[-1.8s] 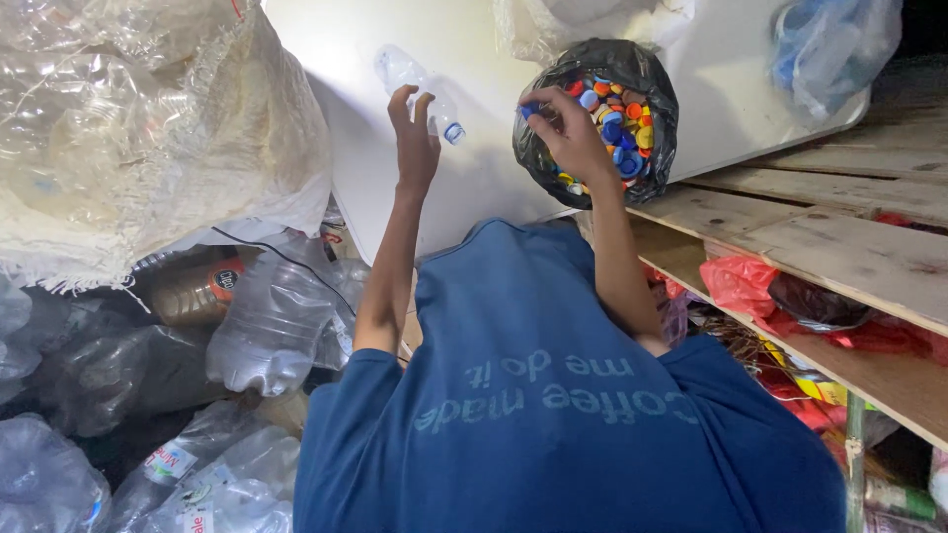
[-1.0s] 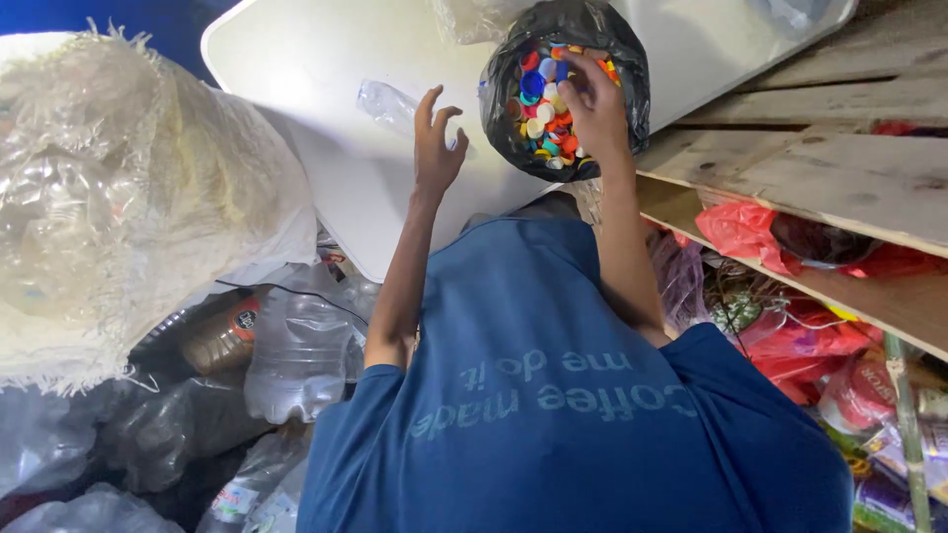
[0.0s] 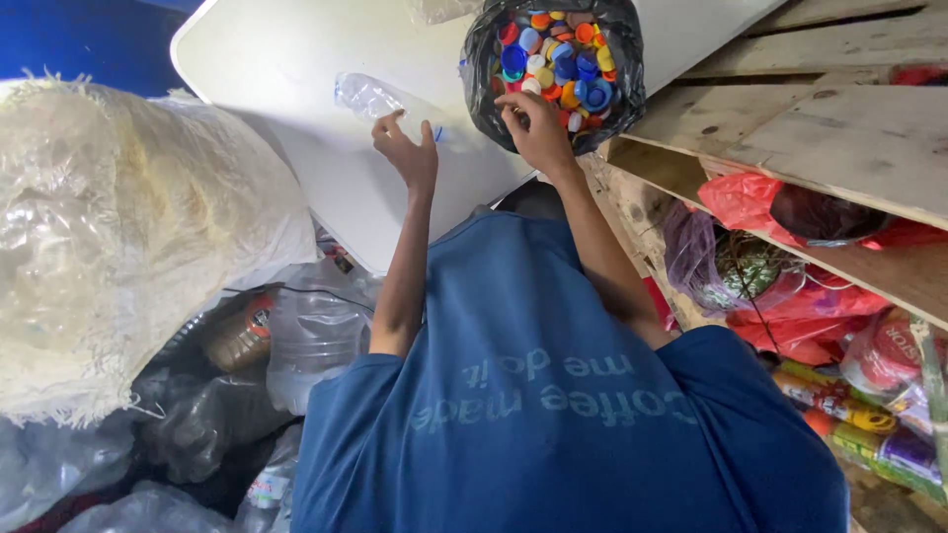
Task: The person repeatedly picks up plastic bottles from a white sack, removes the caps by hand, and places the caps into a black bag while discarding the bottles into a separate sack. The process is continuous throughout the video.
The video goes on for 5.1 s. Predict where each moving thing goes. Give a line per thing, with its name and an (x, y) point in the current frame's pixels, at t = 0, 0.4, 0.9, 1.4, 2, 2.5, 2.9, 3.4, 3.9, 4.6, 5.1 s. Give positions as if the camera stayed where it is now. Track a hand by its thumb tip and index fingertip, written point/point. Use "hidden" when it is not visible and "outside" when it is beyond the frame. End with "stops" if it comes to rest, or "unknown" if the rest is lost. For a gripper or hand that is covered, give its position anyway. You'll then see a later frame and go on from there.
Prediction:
small clear plastic bottle with blue neck ring: (388, 108) (398, 107) (430, 117) (496, 145) (473, 128) (451, 96) (476, 127) (476, 130) (431, 93) (469, 154) (450, 123)
left hand: (428, 122)/(401, 111) (409, 114)/(396, 124) (425, 149)/(465, 137) (422, 189)/(516, 166) (507, 201)/(501, 177) (483, 114)/(466, 108) (425, 182)/(508, 182) (499, 197)/(503, 163) (451, 113)/(433, 137) (450, 163)/(476, 192) (453, 144)/(458, 147)
right hand: (505, 110)/(500, 100) (478, 150)/(467, 136) (446, 148)/(437, 121) (475, 101)/(469, 122) (450, 122)/(448, 139) (419, 82)/(424, 90) (452, 75)/(457, 100) (469, 140)/(466, 154) (401, 68)/(413, 83) (459, 175)/(453, 177) (420, 130)/(428, 127)

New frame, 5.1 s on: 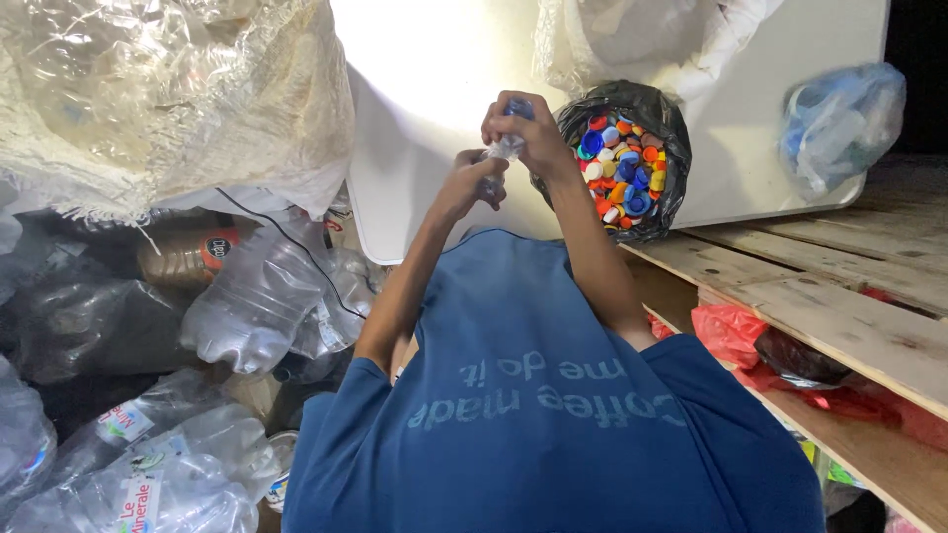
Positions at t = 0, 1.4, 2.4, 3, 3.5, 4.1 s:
small clear plastic bottle with blue neck ring: (502, 150) (499, 132) (494, 117) (501, 137) (516, 118) (487, 121)
left hand: (502, 162)/(502, 169) (502, 150)/(502, 156) (507, 140)/(498, 138) (476, 177)/(506, 156) (530, 142)/(528, 142) (503, 133)/(494, 151)
right hand: (495, 128)/(500, 131) (483, 102)/(490, 113) (483, 83)/(487, 93) (487, 113)/(503, 109) (502, 68)/(514, 82) (480, 82)/(489, 99)

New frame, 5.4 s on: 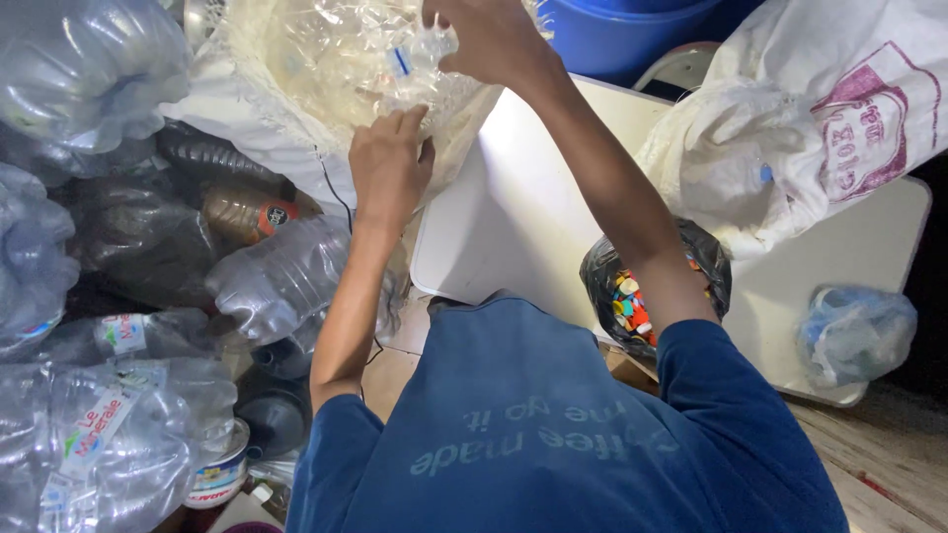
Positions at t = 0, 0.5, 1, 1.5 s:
small clear plastic bottle with blue neck ring: (427, 53) (439, 95) stops
left hand: (426, 143)/(420, 102) (448, 171)/(450, 159) (613, 260)/(623, 237) (747, 183)/(766, 168)
right hand: (440, 67)/(433, 26) (496, 137)/(494, 123) (691, 262)/(703, 253) (730, 199)/(762, 194)

